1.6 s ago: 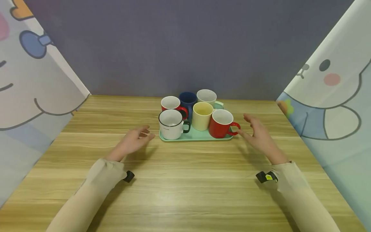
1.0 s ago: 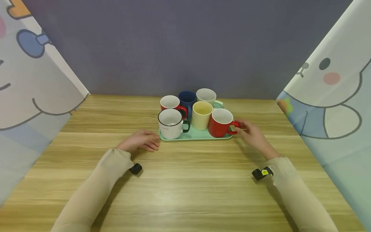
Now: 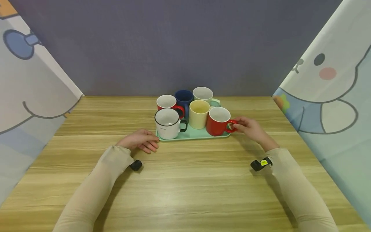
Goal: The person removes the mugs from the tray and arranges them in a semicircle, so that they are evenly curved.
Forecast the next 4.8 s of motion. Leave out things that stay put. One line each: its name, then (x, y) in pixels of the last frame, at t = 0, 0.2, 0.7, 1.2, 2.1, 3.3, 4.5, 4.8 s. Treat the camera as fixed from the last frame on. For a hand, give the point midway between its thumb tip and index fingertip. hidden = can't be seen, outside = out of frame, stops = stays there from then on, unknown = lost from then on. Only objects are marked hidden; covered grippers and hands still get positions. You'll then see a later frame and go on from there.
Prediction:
large red mug: (218, 122) (218, 122) (219, 121) (224, 118) (240, 120) (245, 128) stops
right hand: (235, 125) (235, 125) (235, 125) (241, 122) (260, 124) (265, 134) (266, 120) (262, 112)

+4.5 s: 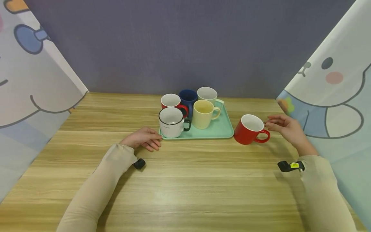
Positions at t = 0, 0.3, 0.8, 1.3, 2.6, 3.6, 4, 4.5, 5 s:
yellow mug: (203, 114) (203, 114) (203, 114) (203, 114) (201, 114) (204, 113) (208, 110) (222, 103) (240, 98)
right hand: (271, 122) (267, 114) (247, 110) (225, 109) (214, 111) (218, 114) (223, 111) (238, 104) (257, 101)

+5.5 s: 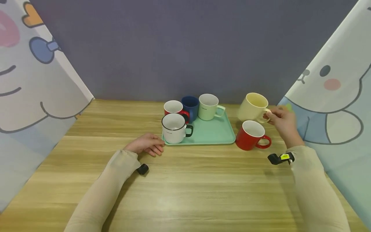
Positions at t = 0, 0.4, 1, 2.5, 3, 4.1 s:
yellow mug: (253, 108) (253, 115) (252, 120) stops
right hand: (269, 113) (270, 120) (267, 125) (273, 123) (276, 110) (228, 102)

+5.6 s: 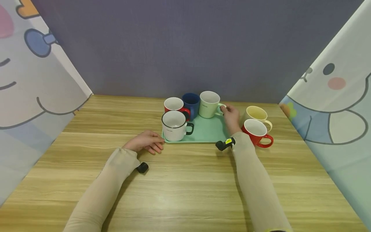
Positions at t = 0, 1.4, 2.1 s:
pale green mug: (209, 104) (220, 93) (244, 87)
right hand: (223, 105) (237, 93) (263, 87)

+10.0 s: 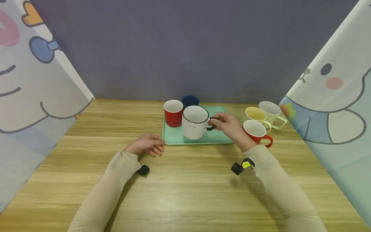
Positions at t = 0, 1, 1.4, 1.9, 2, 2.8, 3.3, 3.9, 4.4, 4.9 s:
white mug with black rim: (195, 122) (233, 105) (250, 101) (270, 98) (273, 99) (297, 101) (306, 106) (301, 115) (293, 120) (288, 120)
right hand: (211, 121) (254, 105) (272, 102) (294, 100) (298, 100) (322, 105) (329, 110) (323, 120) (313, 124) (308, 125)

